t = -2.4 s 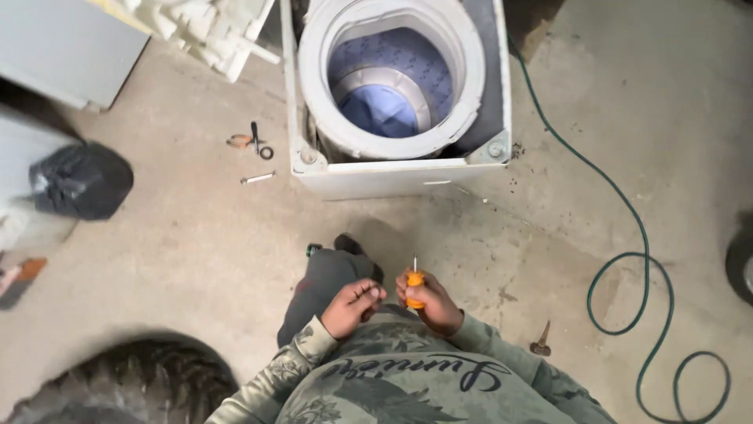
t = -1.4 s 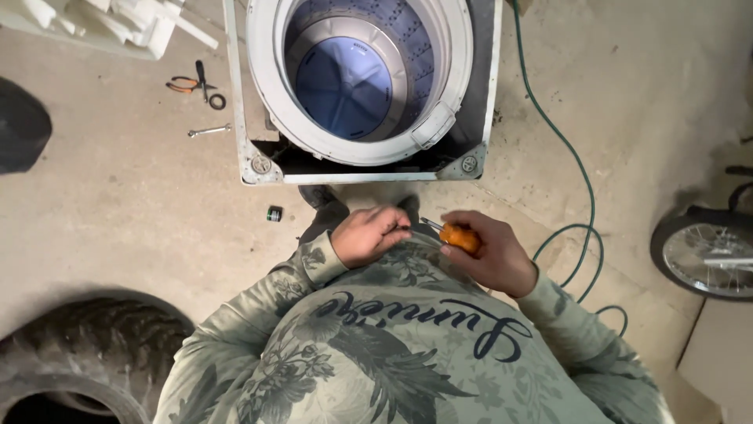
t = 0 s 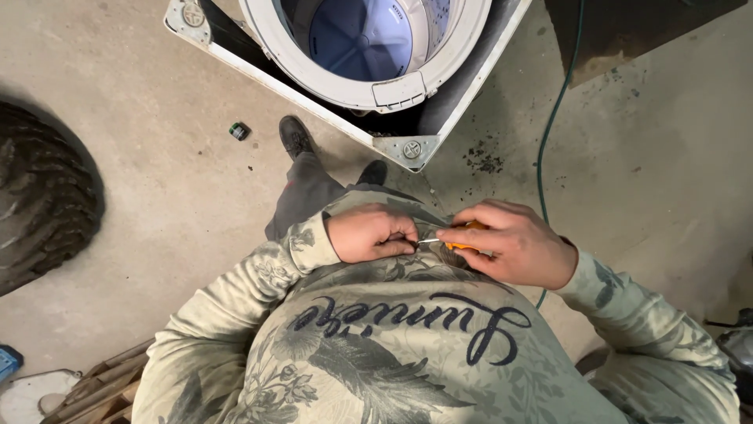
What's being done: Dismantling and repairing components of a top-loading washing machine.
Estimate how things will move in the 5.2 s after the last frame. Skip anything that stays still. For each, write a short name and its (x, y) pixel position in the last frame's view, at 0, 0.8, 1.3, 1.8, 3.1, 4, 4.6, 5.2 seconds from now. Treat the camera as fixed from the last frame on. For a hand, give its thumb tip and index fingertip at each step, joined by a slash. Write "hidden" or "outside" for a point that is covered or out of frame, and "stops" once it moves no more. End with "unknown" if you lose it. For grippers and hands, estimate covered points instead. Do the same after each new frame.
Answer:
orange-handled stubby screwdriver: (459, 237) (472, 237) (470, 232) (437, 223) (383, 149) stops
small dark screw: (415, 243) (423, 242) (423, 232) (403, 204) hidden hidden hidden hidden
left hand: (411, 254)/(411, 245) (413, 243)/(418, 234) (417, 234)/(415, 226) (398, 212)/(398, 203) (381, 149)/(380, 143) (378, 152)/(379, 138) (375, 150)/(381, 140) (381, 153)/(382, 141)
right hand: (460, 252)/(439, 235) (470, 255)/(450, 239) (476, 249)/(448, 237) (435, 232)/(428, 212) (389, 162)/(385, 145) stops

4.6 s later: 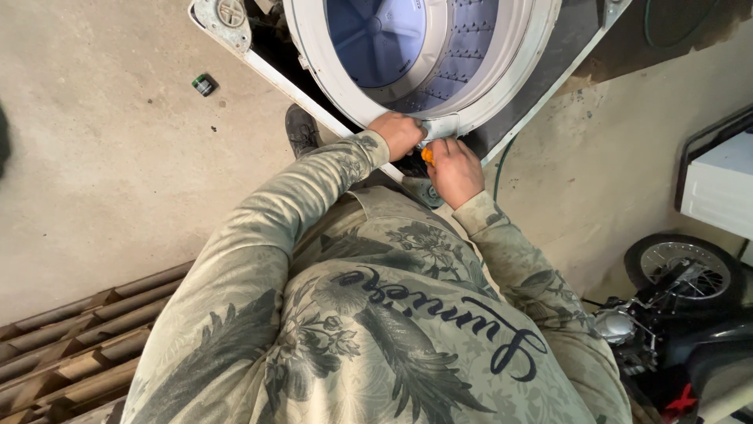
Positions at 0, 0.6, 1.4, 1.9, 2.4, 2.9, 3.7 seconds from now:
orange-handled stubby screwdriver: (428, 154) (432, 154) (431, 156) (429, 156) (425, 161) (482, 173) (519, 208)
left hand: (406, 149)/(414, 139) (411, 152)/(414, 139) (412, 149)/(414, 143) (414, 147)/(415, 143) (413, 146)/(415, 145) (407, 154)/(414, 145) (357, 104)/(337, 92)
right hand: (431, 169)/(432, 150) (434, 168)/(435, 147) (434, 172)/(436, 146) (418, 165)/(440, 146) (424, 161)/(436, 151) (497, 169)/(500, 167) (537, 214)/(525, 205)

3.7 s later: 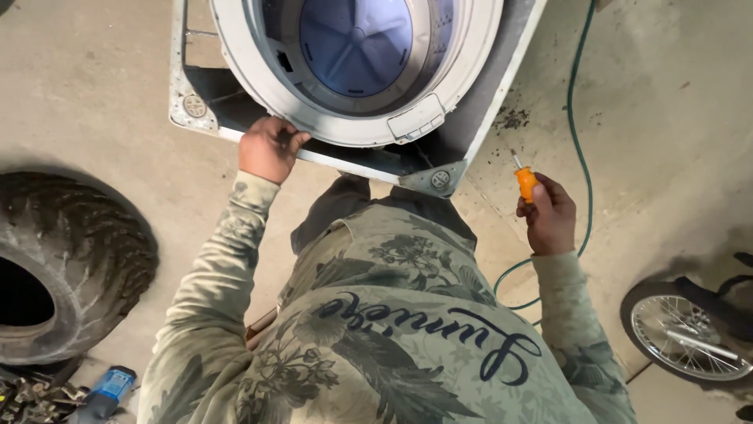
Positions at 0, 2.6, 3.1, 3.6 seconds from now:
orange-handled stubby screwdriver: (526, 181) hidden hidden (456, 65)
right hand: (546, 184)/(535, 176) (439, 203)/(439, 188) unknown

